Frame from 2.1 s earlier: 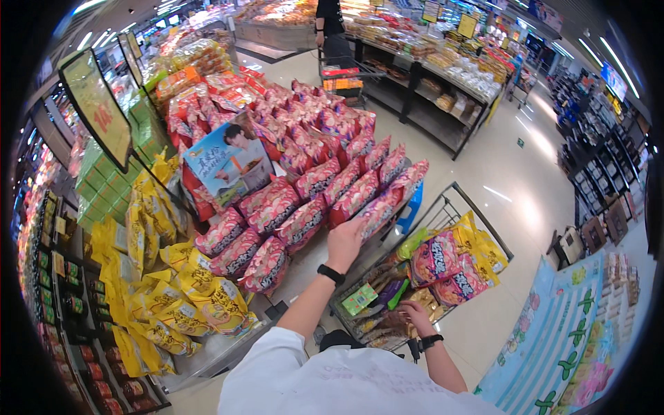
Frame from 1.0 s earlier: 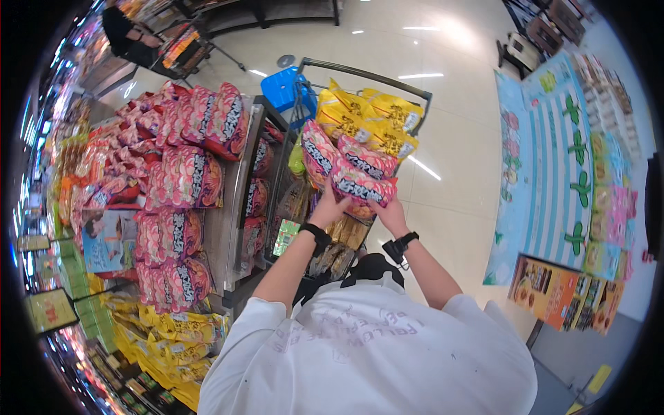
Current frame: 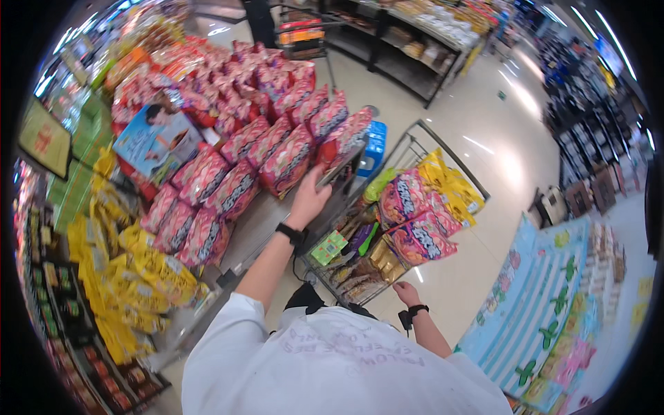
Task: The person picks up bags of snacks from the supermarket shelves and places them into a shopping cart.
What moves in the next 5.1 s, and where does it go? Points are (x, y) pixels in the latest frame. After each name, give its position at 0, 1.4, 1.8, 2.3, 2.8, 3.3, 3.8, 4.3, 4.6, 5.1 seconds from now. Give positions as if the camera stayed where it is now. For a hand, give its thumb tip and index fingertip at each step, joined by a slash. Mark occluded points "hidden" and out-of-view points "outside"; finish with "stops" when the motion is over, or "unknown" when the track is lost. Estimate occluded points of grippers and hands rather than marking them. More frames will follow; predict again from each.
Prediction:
pink snack bag: (344, 140) (383, 206) (376, 200) (380, 197) stops
metal shopping cart: (392, 218) (392, 218) (392, 218) (392, 218) (392, 218) (392, 218) (392, 218) (390, 202) (376, 211) (376, 222)
left hand: (327, 185)/(322, 169) (388, 182)/(391, 172) (341, 237)/(341, 230) (328, 245)/(330, 242) (356, 239)/(358, 238) (430, 264)/(428, 260) (491, 220)/(485, 206) (481, 181)/(464, 179) (459, 174)/(453, 176) (453, 190)/(447, 199)
right hand: (394, 284)/(398, 283) (391, 198)/(393, 204) (393, 194)/(392, 197) (402, 199)/(401, 190) (448, 357)/(445, 357) (486, 314)/(484, 311) (511, 267)/(508, 264) (523, 242)/(520, 241) (522, 207)/(519, 210) (510, 143)/(508, 145)

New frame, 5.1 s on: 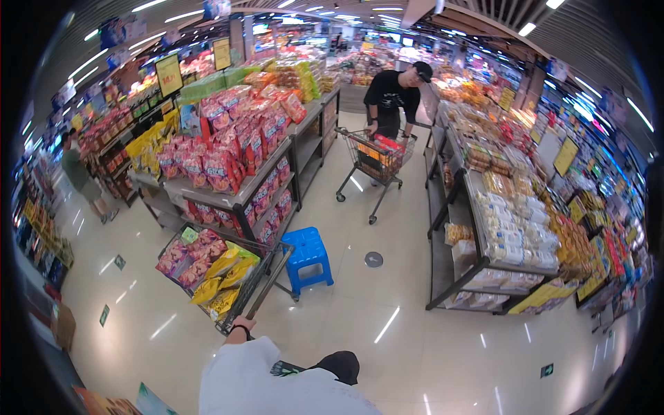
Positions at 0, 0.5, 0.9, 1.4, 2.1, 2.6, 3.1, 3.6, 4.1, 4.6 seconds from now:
metal shopping cart: (220, 272) (240, 290) (265, 301) (307, 300) (347, 282) (365, 270) (374, 237) (379, 221) (372, 211) (369, 204)
left hand: (253, 322)/(245, 320) (281, 355)/(271, 360) (327, 351)/(318, 361) (387, 313)/(376, 317) (377, 360)/(378, 358) (379, 353)/(379, 353) (368, 329)/(368, 330) (331, 303)/(333, 305) (289, 321)/(292, 323) (269, 350)/(273, 352)
right hand: (433, 414)/outside (433, 341)/(431, 340) (424, 289)/(420, 292) (424, 301)/(418, 302) (436, 288)/(432, 294) (434, 256)/(430, 259) (425, 260)/(418, 263) (404, 281)/(402, 281) (384, 279)/(389, 276) (374, 272)/(380, 272)

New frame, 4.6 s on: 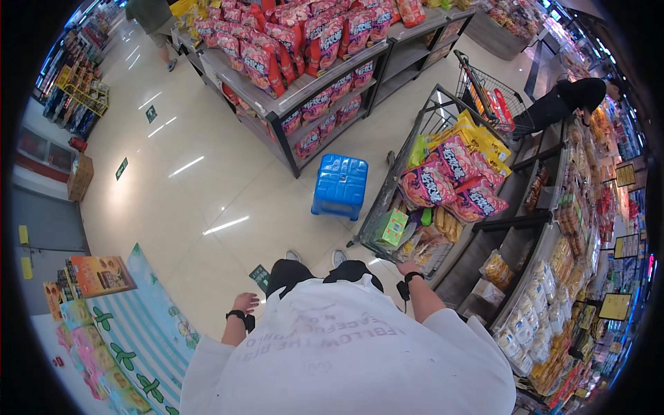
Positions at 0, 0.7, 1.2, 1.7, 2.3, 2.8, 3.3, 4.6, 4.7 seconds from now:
metal shopping cart: (441, 187) (437, 193) (437, 193) (437, 193) (437, 193) (442, 184) (443, 184) (453, 96) (458, 96)
left hand: (253, 295)/(257, 295) (229, 253)/(233, 253) (214, 267)/(218, 268) (225, 254)/(228, 256) (277, 260)/(277, 262) (358, 245)/(352, 233) (366, 233)/(365, 238) (438, 153)/(433, 148) (438, 148)/(433, 144)
right hand: (398, 264)/(404, 264) (362, 298)/(362, 299) (342, 283)/(341, 284) (340, 325)/(342, 322) (388, 309)/(385, 306) (430, 303)/(426, 300) (424, 267)/(420, 266) (504, 172)/(499, 175) (504, 161)/(499, 163)

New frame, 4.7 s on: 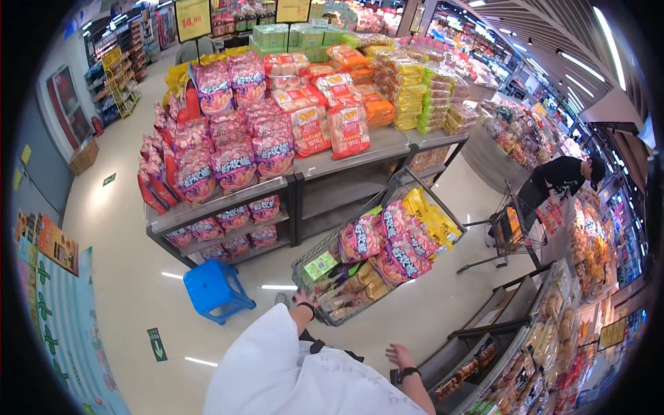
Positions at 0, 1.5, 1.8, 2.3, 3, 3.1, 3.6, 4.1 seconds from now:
metal shopping cart: (376, 251) (399, 226) stops
red rice cracker bag: (348, 129) (348, 129) (348, 129) (348, 129) (305, 173) (303, 173) (337, 160) (368, 238)
left hand: (313, 309)/(314, 302) (314, 251)/(321, 245) (313, 246)/(311, 242) (281, 193)/(278, 186) (287, 167)/(278, 163) (286, 169)/(276, 167) (314, 155)/(304, 152) (339, 232)/(333, 231)
right hand: (394, 345)/(390, 344) (494, 343)/(493, 340) (421, 283)/(418, 281) (336, 202)/(332, 202) (338, 194)/(334, 195) (353, 193)/(350, 193) (375, 212)/(377, 203) (394, 240)/(399, 237)

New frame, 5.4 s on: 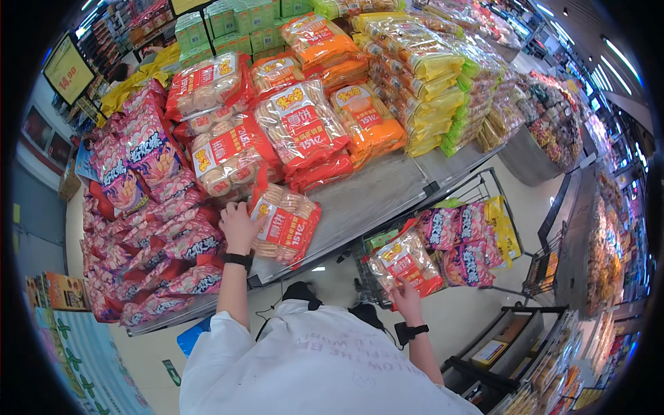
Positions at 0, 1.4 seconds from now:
red rice cracker bag: (282, 223) (415, 269)
left hand: (264, 217)/(246, 202) (382, 258)/(379, 240)
right hand: (395, 288)/(400, 278) (438, 297)/(442, 288)

